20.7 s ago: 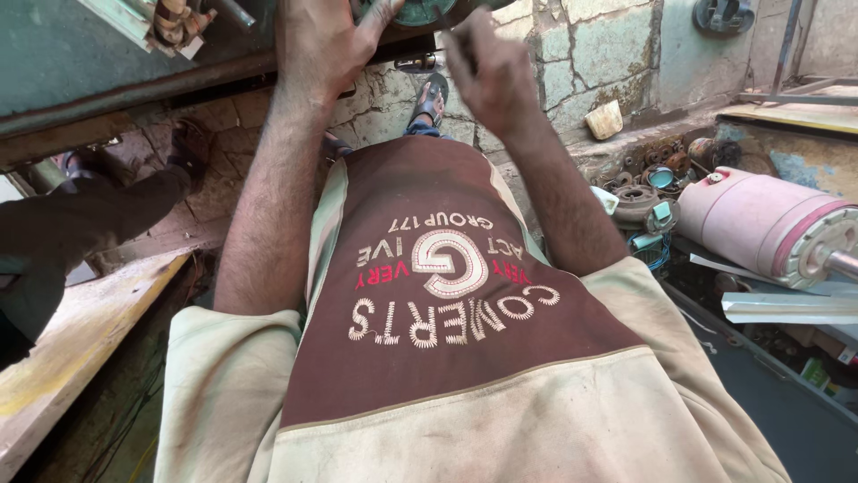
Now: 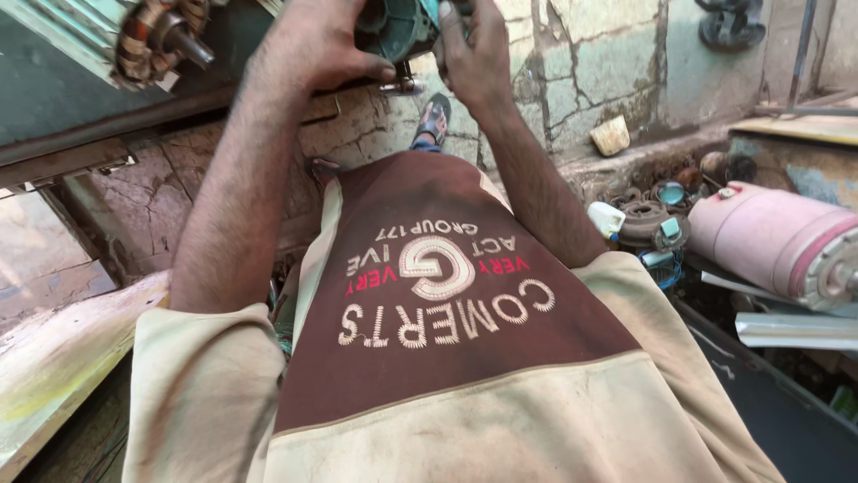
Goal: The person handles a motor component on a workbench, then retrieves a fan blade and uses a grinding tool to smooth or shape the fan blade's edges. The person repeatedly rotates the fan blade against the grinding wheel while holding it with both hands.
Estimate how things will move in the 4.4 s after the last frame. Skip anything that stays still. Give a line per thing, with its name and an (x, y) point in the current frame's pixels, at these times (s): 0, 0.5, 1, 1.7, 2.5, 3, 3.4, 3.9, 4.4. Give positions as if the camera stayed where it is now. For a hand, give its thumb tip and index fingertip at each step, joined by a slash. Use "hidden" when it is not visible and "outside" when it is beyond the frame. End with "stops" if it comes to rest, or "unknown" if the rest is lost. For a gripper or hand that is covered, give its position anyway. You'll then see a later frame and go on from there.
round green motor end cover: hidden hidden (397, 13) outside (380, 9) (369, 22) (369, 27) (386, 27) (384, 23)
small teal sandpaper piece: (432, 11) (426, 7) (426, 7) outside outside (420, 16) (420, 38) (434, 26) (430, 15)
right hand: (446, 9)/(439, 10) (439, 2)/(445, 2) (438, 3)/outside outside (440, 2)/outside (433, 17)/(429, 9) (437, 37)/(431, 25) (448, 25)/(447, 29) (441, 16)/(444, 25)

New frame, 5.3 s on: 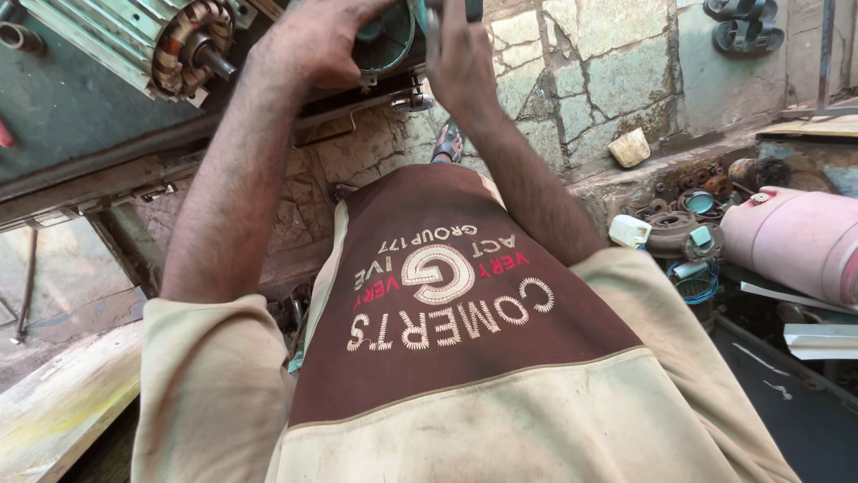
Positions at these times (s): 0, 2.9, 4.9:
round green motor end cover: (381, 32) (386, 64) (409, 21)
small teal sandpaper piece: (422, 15) hidden outside
left hand: (350, 74)/outside (367, 100)/(335, 67) (385, 74)/outside
right hand: (436, 19)/(435, 14) (447, 44)/(453, 52) (451, 8)/outside

